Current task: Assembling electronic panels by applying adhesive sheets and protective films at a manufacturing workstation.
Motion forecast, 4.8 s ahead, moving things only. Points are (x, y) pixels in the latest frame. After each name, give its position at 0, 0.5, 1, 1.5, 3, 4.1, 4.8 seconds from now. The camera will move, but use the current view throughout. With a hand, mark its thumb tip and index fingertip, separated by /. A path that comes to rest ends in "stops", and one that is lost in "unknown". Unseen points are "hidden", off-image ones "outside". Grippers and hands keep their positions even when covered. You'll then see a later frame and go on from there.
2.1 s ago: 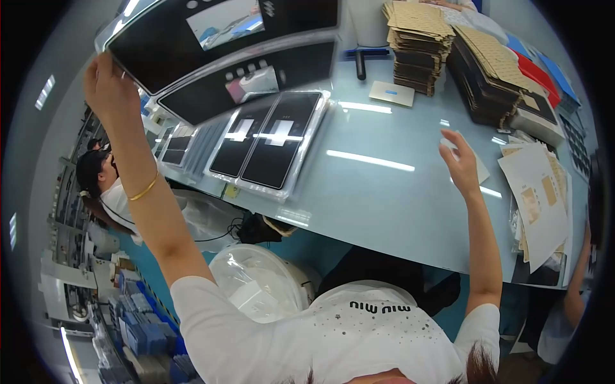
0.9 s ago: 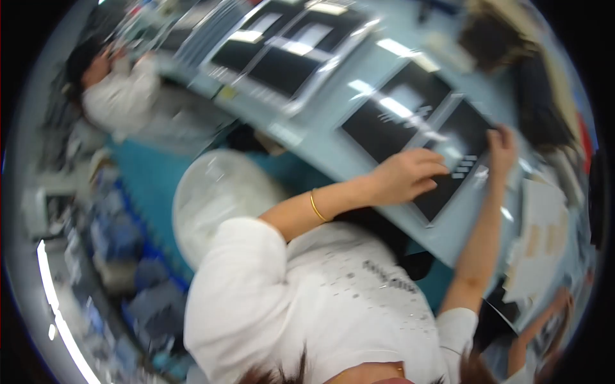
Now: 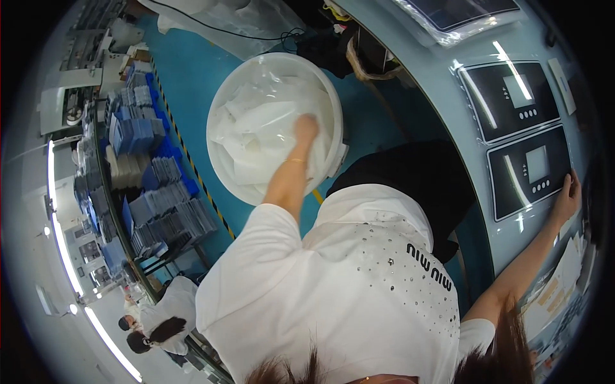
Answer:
bundle of crumpled clear film: (274, 106) (231, 88) (330, 80) (342, 94) (512, 11) (527, 36) (193, 72)
white liner sheet with cutouts: (269, 130) (267, 126) (335, 132) (342, 138) outside (428, 36) (251, 89)
left hand: (317, 120)/(311, 122) (197, 118)/(203, 116) (386, 164)/(382, 145) (293, 151)/(288, 152) (339, 76)/(351, 75) (251, 147)/(246, 144) (252, 97)/(259, 80)
right hand: (569, 175)/(572, 169) (576, 181)/(584, 178) (359, 115)/(382, 91) (405, 120)/(405, 106) unknown

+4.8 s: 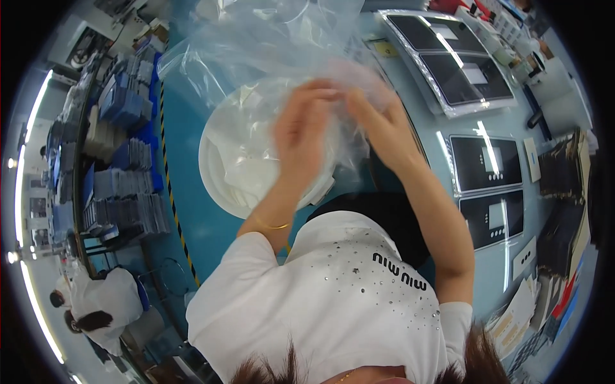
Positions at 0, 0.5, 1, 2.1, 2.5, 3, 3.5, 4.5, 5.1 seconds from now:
bundle of crumpled clear film: (274, 58) (460, 65) (553, 168) (255, 347) (262, 331) (269, 335) (299, 359) outside outside
white liner sheet with cutouts: (307, 96) (369, 72) (249, 78) hidden hidden hidden hidden hidden hidden
left hand: (314, 103)/(323, 92) (226, 85)/(200, 83) (272, 90)/(267, 84) (428, 149)/(432, 147) (398, 129)/(400, 128) (365, 139)/(368, 142) (365, 157)/(366, 159) (452, 233)/(476, 228) (462, 242)/(483, 231)
right hand: (355, 93)/(352, 67) (498, 93)/(484, 70) (570, 227)/(571, 205) (260, 339)/(254, 342) (280, 316)/(278, 321) (286, 326)/(283, 326) (327, 341)/(323, 341) (500, 275)/(504, 271) (521, 225)/(523, 228)

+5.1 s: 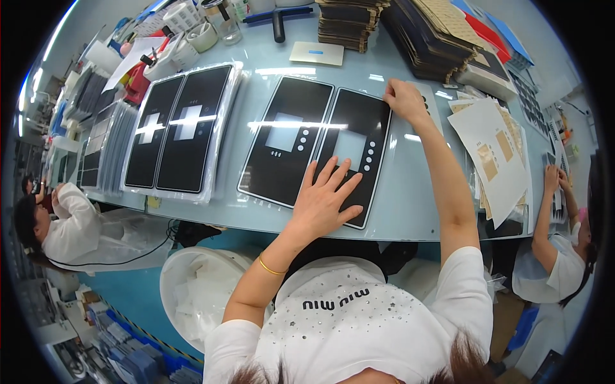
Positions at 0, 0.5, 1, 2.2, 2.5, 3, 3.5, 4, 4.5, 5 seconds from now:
black panel with window: (353, 156) (353, 156) (353, 156) (353, 156) (353, 156) (353, 156) (245, 312) (189, 350) (187, 327) (373, 92)
clear protective film sheet: (320, 146) (324, 126) (306, 109) (302, 140) (301, 139) (275, 186) (217, 323) (140, 379) outside (159, 372)
left hand: (358, 208)/(359, 176) (344, 166)/(330, 127) (332, 143)/(319, 107) (306, 123)/(305, 127) (304, 124)/(305, 129) (271, 234)/(267, 240) (212, 334)/(229, 335) unknown
right hand: (387, 95)/(391, 93) (383, 76)/(382, 73) (333, 171)/(332, 168) (285, 72)/(282, 55) (284, 72)/(283, 56) (294, 71)/(289, 67) (295, 62)/(291, 45) (261, 197)/(265, 213) (233, 265)/(240, 275) (447, 100)/(438, 106)

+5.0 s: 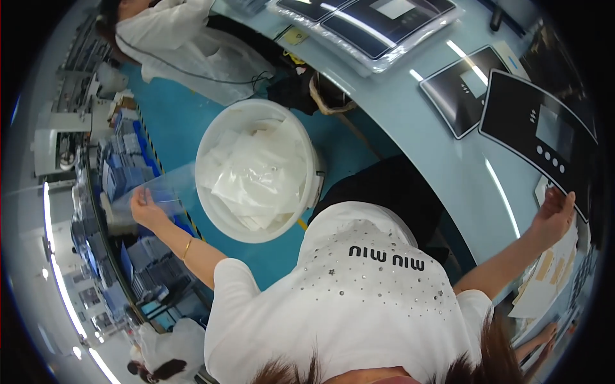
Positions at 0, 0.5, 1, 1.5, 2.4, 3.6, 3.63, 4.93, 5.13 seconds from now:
black panel with window: (538, 134) (523, 167) (517, 150) (515, 162) stops
clear protective film sheet: (144, 197) (284, 134) hidden hidden hidden hidden hidden hidden hidden
small cream card with blue mark: (511, 60) (511, 60) (511, 60) (513, 61) (531, 70) stops
white liner with tan adhesive pieces: hidden hidden hidden hidden hidden (579, 269) (577, 263) (523, 256) (539, 244)
tan die-cut adhesive sheet: hidden hidden hidden hidden hidden hidden hidden (549, 277) (550, 296)
left hand: (134, 192)/(139, 190) (312, 97)/(311, 93) (452, 154)/(474, 140) (456, 148)/(469, 133) (463, 188)/(479, 149) (528, 203)/(542, 169) (534, 206)/(543, 174) (541, 203)/(543, 203) (544, 183)/(545, 183)
right hand: (568, 195)/(562, 192) (552, 182)/(547, 190) (530, 151)/(537, 151) (508, 83)/(510, 88) (529, 150)/(541, 147) (544, 351)/(550, 345) (544, 347)/(549, 342) (555, 292)/(556, 287) (534, 353)/(538, 347)

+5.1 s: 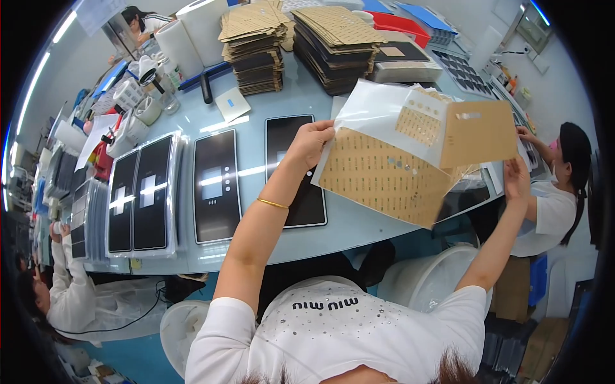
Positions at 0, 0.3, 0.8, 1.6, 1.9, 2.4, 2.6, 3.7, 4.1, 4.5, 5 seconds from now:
white liner with tan adhesive pieces: (389, 158) (405, 165) (417, 174) stops
tan die-cut adhesive sheet: (466, 132) (519, 176) (520, 92) (264, 94) (287, 67) (305, 55) (347, 46) (420, 118) (388, 79) (396, 81) (368, 91)
grey plastic scraper card: (339, 106) (339, 106) (339, 106) (339, 106) (339, 106) (339, 106) (339, 106) (282, 140) (355, 323) (435, 333) (363, 331)
left hand: (338, 130)/(342, 126) (348, 132)/(352, 126) (389, 118)/(389, 105) (215, 86)/(191, 81) (231, 87)/(201, 56) (260, 105)/(249, 87) (287, 94)/(284, 90) (277, 154)/(280, 143) (444, 295)/(464, 281) (478, 340)/(484, 324) (440, 339)/(445, 336)
right hand: (516, 156)/(512, 151) (555, 202)/(553, 196) (530, 119)/(523, 106) (334, 84)/(328, 68) (339, 80)/(343, 77) (336, 85)/(356, 47) (370, 66)/(405, 42) (400, 148)/(422, 126) (379, 120)/(392, 94) (387, 126)/(399, 96) (371, 131)/(383, 99)

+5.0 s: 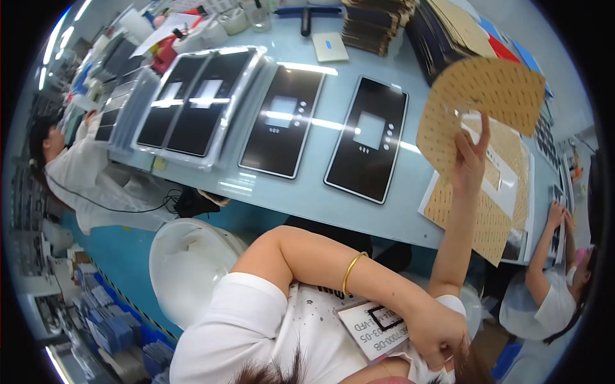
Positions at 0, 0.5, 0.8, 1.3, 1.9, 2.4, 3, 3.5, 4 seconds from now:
tan die-cut adhesive sheet: (471, 99) (397, 88) (393, 99) (394, 116) (387, 134) (385, 138) stops
grey plastic scraper card: (375, 328) (341, 264) (326, 240) (346, 218) (346, 221) stops
left hand: (434, 367)/(438, 365) (342, 234)/(354, 254) (315, 235)/(310, 232) (337, 214)/(327, 208) (333, 218)/(324, 212) (333, 220)/(326, 214) unknown
right hand: (459, 137)/(480, 115) (412, 116)/(436, 88) (408, 128)/(432, 100) (410, 140)/(430, 112) (405, 156)/(421, 122) stops

